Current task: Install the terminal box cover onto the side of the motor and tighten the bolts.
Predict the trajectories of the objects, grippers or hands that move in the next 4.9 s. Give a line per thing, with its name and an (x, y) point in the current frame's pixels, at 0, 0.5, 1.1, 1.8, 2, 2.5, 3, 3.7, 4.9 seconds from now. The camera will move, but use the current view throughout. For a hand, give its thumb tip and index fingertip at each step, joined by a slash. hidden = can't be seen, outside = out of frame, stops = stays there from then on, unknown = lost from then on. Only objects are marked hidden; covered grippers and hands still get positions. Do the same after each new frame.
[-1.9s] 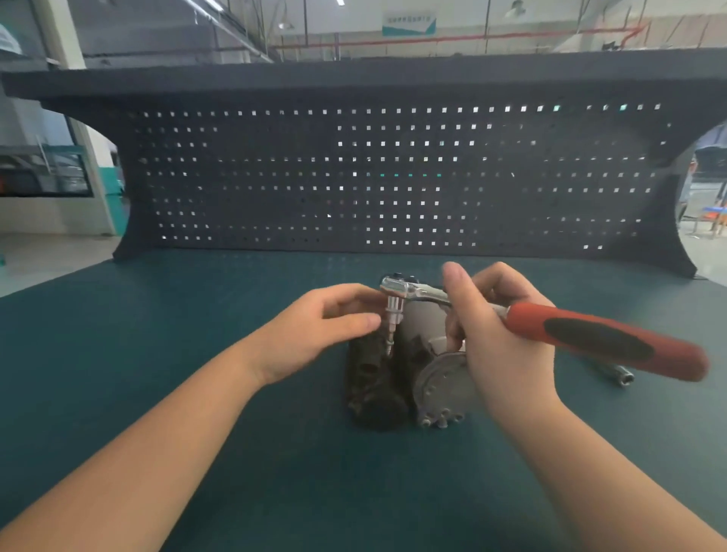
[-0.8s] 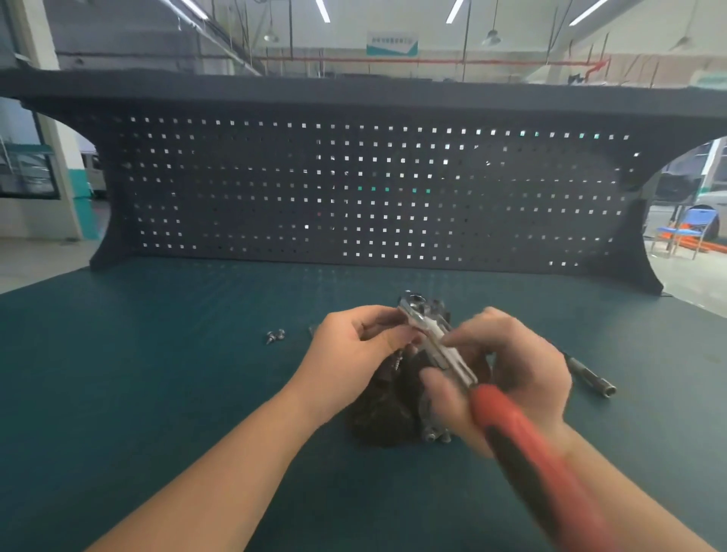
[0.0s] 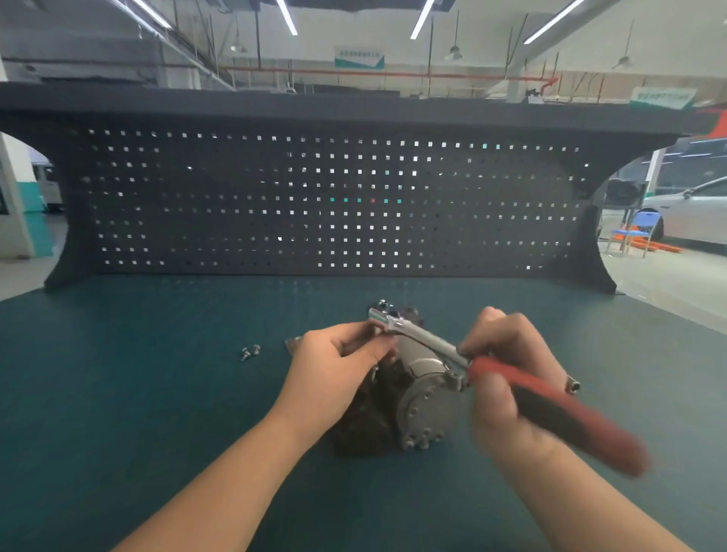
ratchet wrench with red and black handle: (482, 371) (483, 320) (483, 316) (492, 310) (494, 328) (482, 323) (444, 418) (470, 398) (510, 388)
gray and black motor: (395, 393) (395, 393) (395, 393) (395, 393) (395, 393) (395, 393) (395, 393) (395, 393) (389, 411)
left hand: (391, 336)/(401, 329) (390, 339)/(403, 334) (390, 343)/(403, 340) (385, 339)/(397, 349) (384, 336)/(397, 339) (395, 349)/(405, 346) (394, 351)/(401, 341) (392, 345)/(400, 340) (400, 352)/(412, 354)
right hand: (471, 348)/(466, 361) (501, 289)/(503, 314) (488, 287)/(490, 320) (493, 289)/(498, 324) (493, 300)/(500, 338) (500, 292)/(492, 321) (396, 396)/(427, 396) (482, 413)/(508, 421) (540, 376)/(538, 402)

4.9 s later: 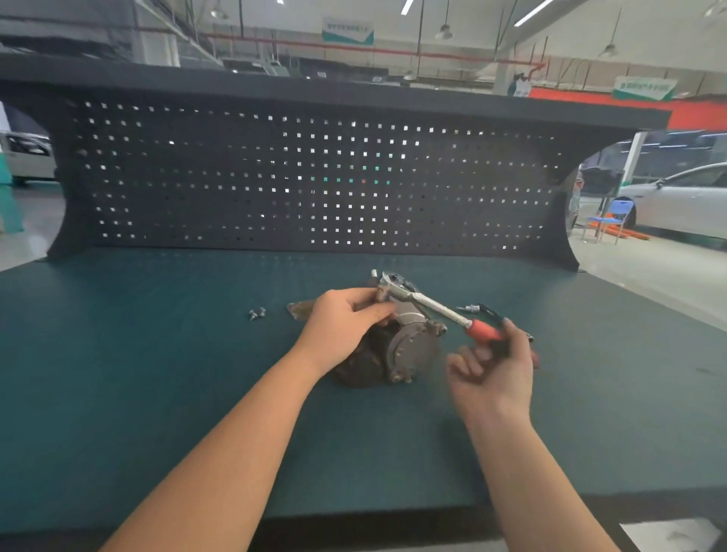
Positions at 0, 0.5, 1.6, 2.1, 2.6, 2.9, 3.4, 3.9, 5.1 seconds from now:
ratchet wrench with red and black handle: (475, 329) (411, 359) (483, 510) (553, 436) (456, 545) (569, 481) (555, 446) (550, 432) (533, 423)
gray and black motor: (384, 340) (386, 336) (412, 417) (416, 420) (419, 409) (420, 438) (409, 424) (411, 424) (402, 398)
left hand: (391, 304)/(401, 304) (388, 303)/(385, 319) (408, 358)/(403, 382) (405, 360)/(412, 357) (404, 368)/(399, 389) (425, 376)/(434, 368) (363, 361)/(390, 377) (384, 389)/(394, 402) (415, 383)/(406, 368)
right hand: (498, 321)/(494, 336) (385, 347)/(407, 348) (445, 496)/(454, 492) (585, 414)/(553, 427) (392, 493)/(386, 506) (561, 444)/(577, 487) (544, 418)/(558, 452) (536, 405)/(549, 435) (457, 324)/(459, 344)

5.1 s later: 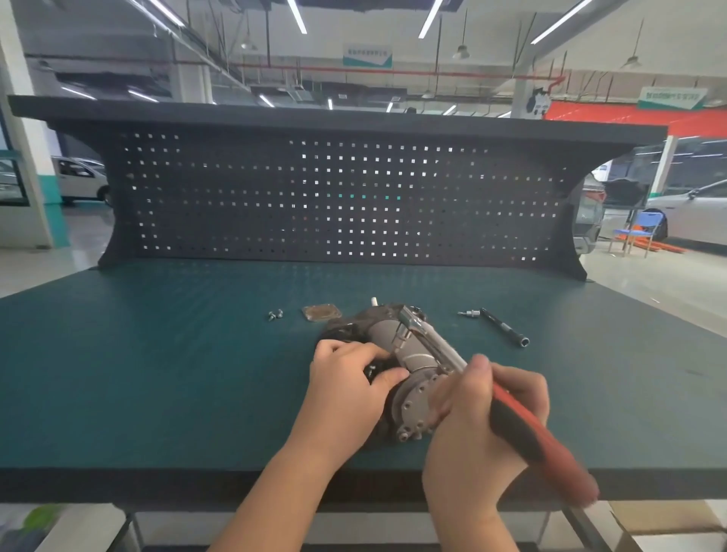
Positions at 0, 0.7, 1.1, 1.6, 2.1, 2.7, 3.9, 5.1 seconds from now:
ratchet wrench with red and black handle: (479, 381) (471, 280) (476, 296) (471, 307) (476, 303) (431, 306) (425, 311) (474, 291)
gray and black motor: (386, 370) (393, 313) (400, 307) stops
left hand: (403, 365)/(397, 354) (414, 304)/(399, 307) (374, 293)/(399, 287) (385, 291)/(405, 292) (388, 287)/(408, 293) (405, 293)/(405, 302) (410, 293)/(415, 291) (410, 287)/(412, 291)
right hand: (425, 307)/(425, 321) (468, 274)/(471, 285) (470, 288)/(476, 299) (465, 297)/(472, 307) (471, 292)/(476, 305) (416, 290)/(425, 299) (415, 285)/(427, 310) (471, 273)/(466, 287)

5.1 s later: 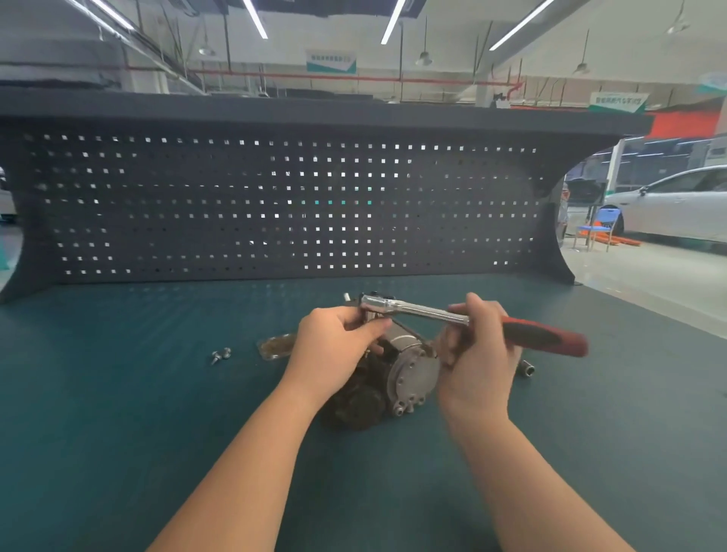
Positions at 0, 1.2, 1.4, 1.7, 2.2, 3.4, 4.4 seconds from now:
ratchet wrench with red and black handle: (477, 324) (480, 336) (430, 355) (464, 329) (411, 345) (412, 344) (474, 320)
left hand: (389, 319)/(393, 325) (385, 320)/(395, 329) (387, 318)/(385, 343) (382, 314)/(388, 334) (379, 315)/(391, 330) (386, 317)/(383, 330) (384, 313)/(391, 327)
right hand: (471, 299)/(466, 319) (456, 314)/(458, 324) (397, 320)/(392, 339) (432, 302)/(431, 315) (375, 316)/(368, 312) (381, 319)/(389, 335) (452, 295)/(457, 302)

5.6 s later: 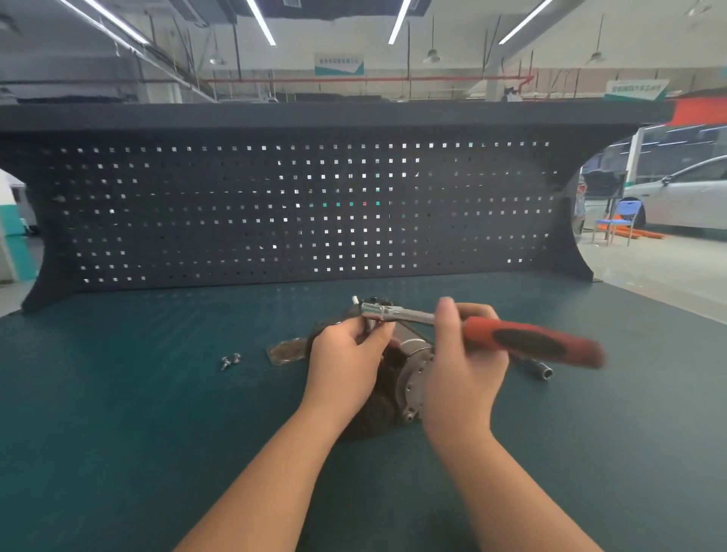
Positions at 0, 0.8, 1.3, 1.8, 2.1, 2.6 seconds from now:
ratchet wrench with red and black handle: (471, 330) (486, 334) (440, 350) (413, 373) (474, 339) (414, 373)
right hand: (447, 294)/(445, 312) (468, 308)/(471, 316) (407, 313)/(409, 328) (392, 319)/(406, 364) (445, 300)/(451, 337) (384, 327)/(384, 357)

